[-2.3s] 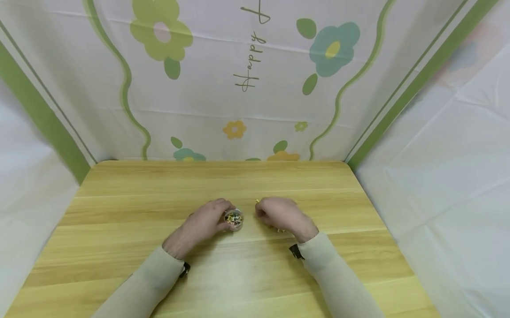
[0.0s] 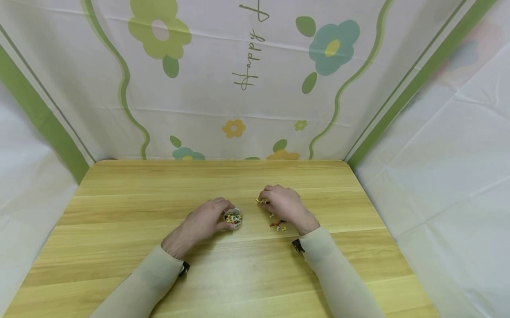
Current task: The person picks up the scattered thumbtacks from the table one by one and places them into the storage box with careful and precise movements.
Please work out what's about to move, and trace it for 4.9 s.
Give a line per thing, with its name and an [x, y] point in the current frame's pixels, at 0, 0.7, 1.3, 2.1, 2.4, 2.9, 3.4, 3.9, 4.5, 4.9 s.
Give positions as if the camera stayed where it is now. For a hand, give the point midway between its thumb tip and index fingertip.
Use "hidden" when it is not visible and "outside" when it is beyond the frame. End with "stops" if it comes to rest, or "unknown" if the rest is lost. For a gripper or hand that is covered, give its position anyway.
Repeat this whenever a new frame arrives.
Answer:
right hand: [261, 207] [259, 209] [257, 211] [235, 221] [233, 223] [243, 213] [251, 208] [252, 209] [254, 213] [256, 215]

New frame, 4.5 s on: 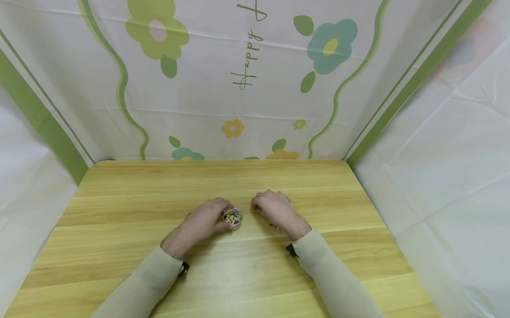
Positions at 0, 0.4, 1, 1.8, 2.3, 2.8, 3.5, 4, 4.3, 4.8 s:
yellow thumbtack: [255, 208] [251, 209] [243, 210] hidden hidden hidden hidden hidden hidden hidden
red thumbtack: hidden hidden hidden hidden [269, 224] [267, 221] [258, 213] [241, 212] hidden hidden
right hand: [253, 213] [255, 215] [242, 213] [244, 211] [259, 217] [272, 229] [257, 218] [240, 215] [234, 215] [231, 217]

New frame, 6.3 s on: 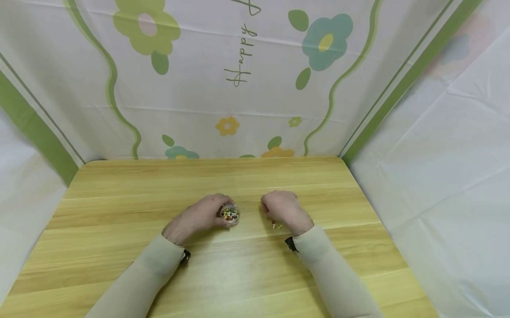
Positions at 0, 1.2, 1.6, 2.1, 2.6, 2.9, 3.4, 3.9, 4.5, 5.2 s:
small thumbtack: [265, 210] [249, 203] [237, 211] hidden hidden hidden hidden hidden hidden hidden
small thumbtack: hidden hidden hidden hidden hidden hidden [261, 202] [259, 202] [244, 204] hidden
right hand: [269, 217] [248, 207] [233, 215] [236, 212] [255, 201] [261, 202] [260, 207] [258, 207] [243, 209] [235, 216]

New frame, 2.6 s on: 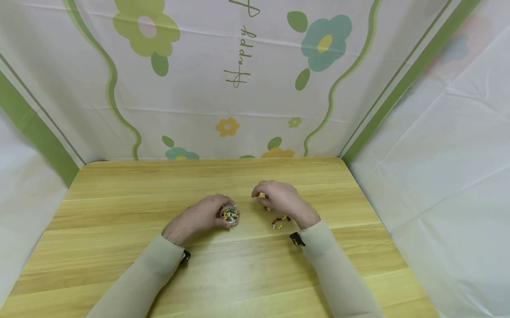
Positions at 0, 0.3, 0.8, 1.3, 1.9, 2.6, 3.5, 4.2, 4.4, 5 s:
small thumbtack: hidden hidden [261, 202] [259, 202] [243, 205] hidden hidden hidden hidden hidden
small thumbtack: hidden hidden hidden hidden hidden hidden hidden [263, 202] [262, 202] [250, 203]
right hand: [255, 201] [260, 203] [260, 207] [258, 207] [243, 210] [235, 217] [262, 203] [262, 206] [261, 206] [250, 207]

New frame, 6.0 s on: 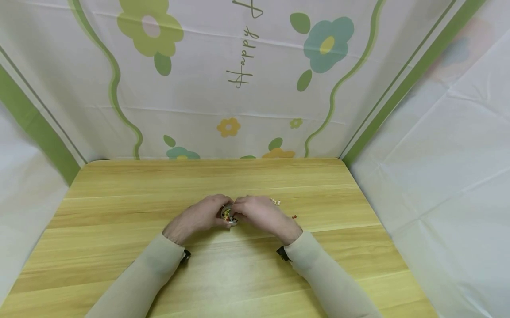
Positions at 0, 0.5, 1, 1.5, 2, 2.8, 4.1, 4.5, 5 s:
small thumbtack: hidden hidden [266, 208] [264, 207] [261, 204] [240, 208] hidden hidden hidden
right hand: [232, 220] [247, 206] [262, 207] [266, 213] [261, 207] [241, 211] [264, 207] [270, 213] [267, 214]

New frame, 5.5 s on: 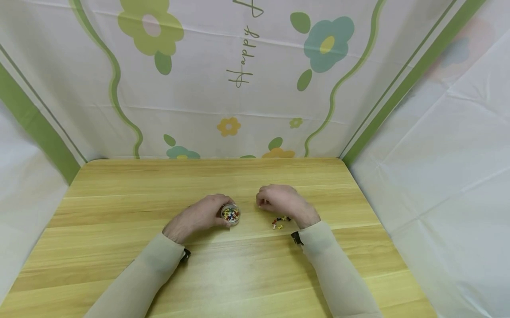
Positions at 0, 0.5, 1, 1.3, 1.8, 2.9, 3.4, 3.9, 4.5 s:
small thumbtack: [260, 205] [246, 207] [238, 211] [237, 213] hidden hidden hidden hidden hidden
small thumbtack: hidden hidden hidden hidden hidden [265, 207] [259, 205] [244, 205] hidden
right hand: [259, 209] [246, 211] [237, 215] [237, 214] [251, 205] [266, 210] [259, 208] [244, 207] [232, 216]

